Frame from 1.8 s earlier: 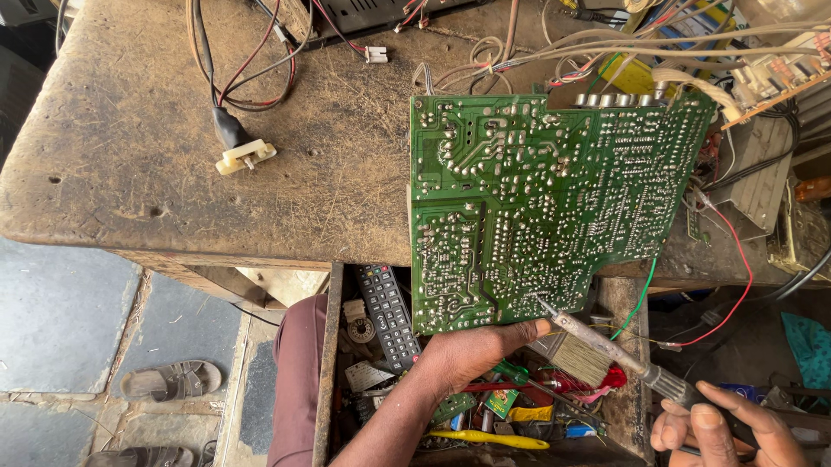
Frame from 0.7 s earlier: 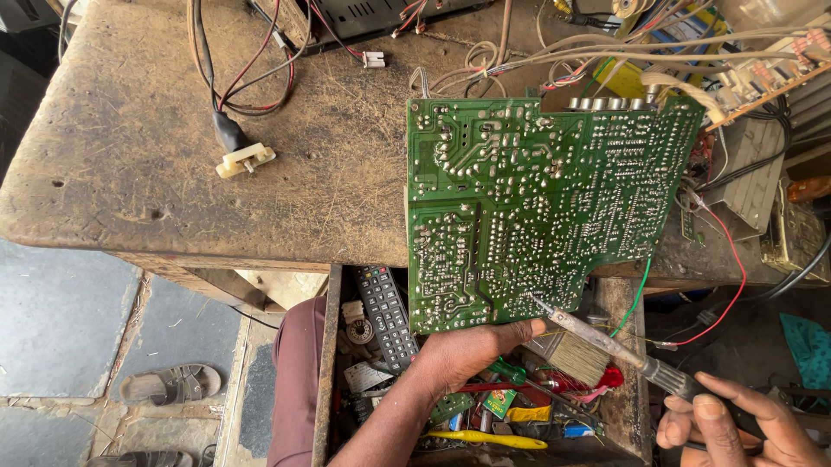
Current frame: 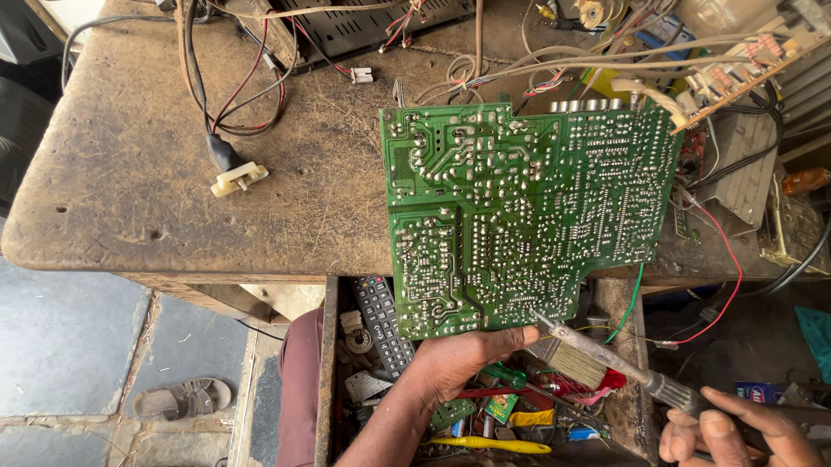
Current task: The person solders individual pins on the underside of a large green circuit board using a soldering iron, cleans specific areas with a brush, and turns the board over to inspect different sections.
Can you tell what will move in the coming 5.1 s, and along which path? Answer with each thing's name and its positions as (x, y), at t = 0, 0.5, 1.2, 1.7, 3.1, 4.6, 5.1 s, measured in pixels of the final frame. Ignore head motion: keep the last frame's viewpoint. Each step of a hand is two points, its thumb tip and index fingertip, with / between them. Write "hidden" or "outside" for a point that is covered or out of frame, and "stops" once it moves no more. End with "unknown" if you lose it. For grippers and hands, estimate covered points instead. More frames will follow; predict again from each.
right hand: (718, 418)/(700, 402) (701, 413)/(685, 397) (697, 412)/(682, 404) (704, 406)/(691, 395) (703, 408)/(695, 390) (716, 404)/(697, 395) (710, 407)/(708, 386)

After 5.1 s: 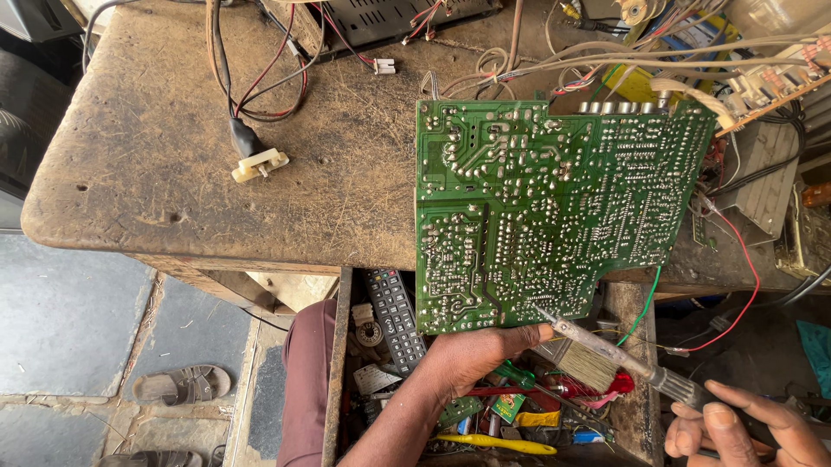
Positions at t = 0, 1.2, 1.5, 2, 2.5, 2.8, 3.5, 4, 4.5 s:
soldering iron: (660, 379) (654, 379) (653, 381) (708, 399) (826, 374) outside (807, 282) (734, 276) (734, 276)
left hand: (547, 332)/(545, 325) (548, 332)/(546, 319) (549, 332)/(546, 321) (549, 333)/(548, 321) (550, 335)/(542, 327) (545, 330)/(542, 319) (547, 340)/(541, 339) stops
right hand: (722, 412)/(720, 391) (713, 408)/(713, 392) (710, 405)/(711, 391) (763, 401)/(763, 391) (820, 390)/(817, 386) outside (798, 299)/(814, 292) (773, 296)/(790, 289) (632, 370)/(665, 355)

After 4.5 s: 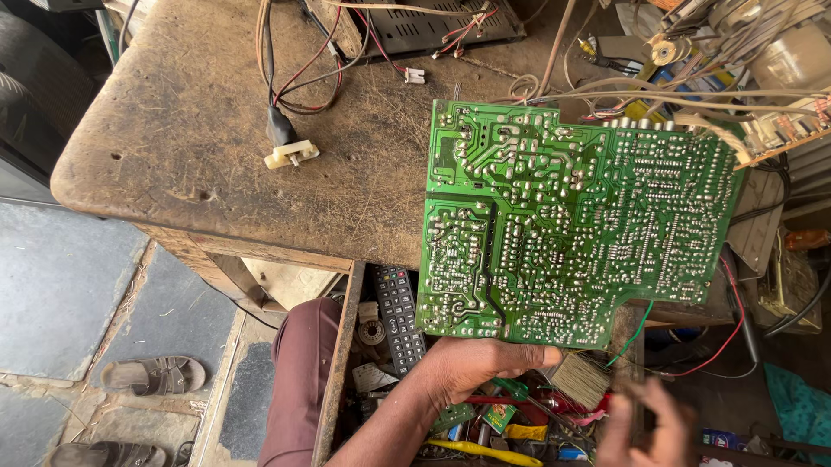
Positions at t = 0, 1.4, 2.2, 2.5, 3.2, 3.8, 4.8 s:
large green circuit board: (571, 226) (565, 221) (550, 231) (553, 230) (557, 207) (553, 217) (552, 234)
yellow toothbrush: (487, 451) (487, 451) (487, 451) (487, 451) (487, 451) (487, 451) (573, 352)
left hand: (556, 356)/(541, 350) (542, 366)/(539, 351) (526, 380)/(543, 349) (528, 376)/(546, 346) (534, 350)/(524, 360) (524, 334)/(508, 355) (531, 353)/(529, 347)
right hand: (622, 394)/(654, 383) (680, 373)/(746, 352) (683, 359)/(728, 321) (681, 358)/(723, 320) (585, 381)/(609, 359) outside/(498, 444) (592, 404)/(593, 366)

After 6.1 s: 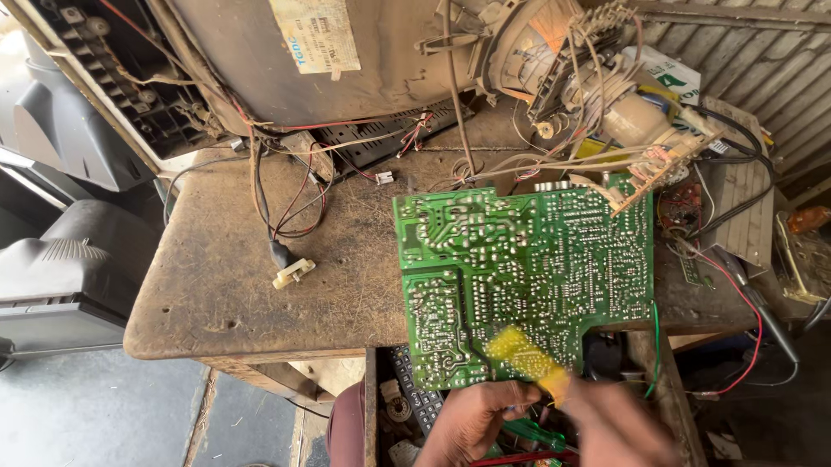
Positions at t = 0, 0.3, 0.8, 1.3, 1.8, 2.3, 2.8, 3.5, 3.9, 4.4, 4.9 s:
large green circuit board: (526, 279) (522, 279) (522, 279) (520, 276) (515, 278) (527, 306) (492, 286) (480, 281) (478, 282) (479, 283) (488, 286)
yellow toothbrush: (545, 370) (637, 363) (575, 443) (555, 457) outside outside hidden hidden hidden hidden hidden
green-handled screwdriver: (569, 449) (569, 449) (569, 449) (569, 449) (569, 449) outside outside (823, 287) (777, 278) (728, 276) (730, 272)
left hand: (526, 396)/(531, 390) (525, 395)/(528, 389) (522, 398)/(526, 391) (525, 390)/(526, 394) (524, 384)/(517, 403) (534, 407)/(537, 410) (515, 383)/(517, 370) (500, 379)/(499, 374) (500, 378)/(498, 370) (504, 379)/(500, 370) (510, 380)/(507, 369)
right hand: (586, 386)/(575, 360) (643, 382)/(644, 356) (590, 452)/(590, 434) (571, 463)/(570, 444) (599, 453)/(598, 433) outside (797, 351)/(817, 336) (732, 276)/(750, 270) (692, 281)/(718, 276) (668, 286)/(693, 276) (669, 286)/(694, 274)

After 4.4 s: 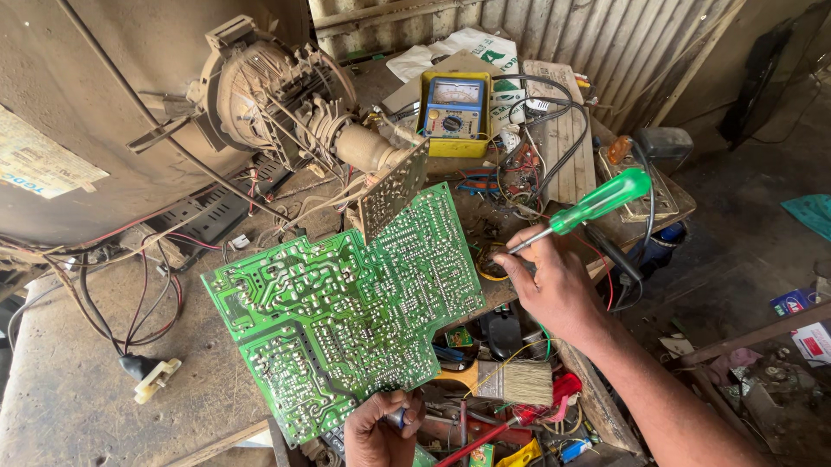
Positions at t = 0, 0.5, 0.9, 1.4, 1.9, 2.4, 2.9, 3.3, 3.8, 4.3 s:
large green circuit board: (348, 314) (352, 315) (353, 314) (355, 313) (355, 309) (354, 313) (368, 294) (370, 301) stops
green-handled screwdriver: (553, 228) (550, 226) (560, 217) (560, 215) (561, 214) (616, 227) (557, 332) (518, 353) (525, 355) (578, 354)
left hand: (395, 398)/(393, 389) (395, 398)/(394, 388) (393, 398)/(394, 395) (394, 397)/(398, 397) (390, 398)/(397, 395) (386, 401)/(392, 393) (394, 395)/(400, 395) (396, 396)/(402, 392) (402, 396)/(394, 382) (397, 389)/(375, 367)
right hand: (500, 259)/(517, 243) (500, 259)/(515, 242) (502, 254)/(517, 236) (500, 250)/(517, 236) (502, 249)/(513, 231) (530, 238)/(539, 234) (483, 330)/(486, 318) (440, 345)/(450, 331) (444, 338)/(453, 328) (496, 329)/(502, 321)

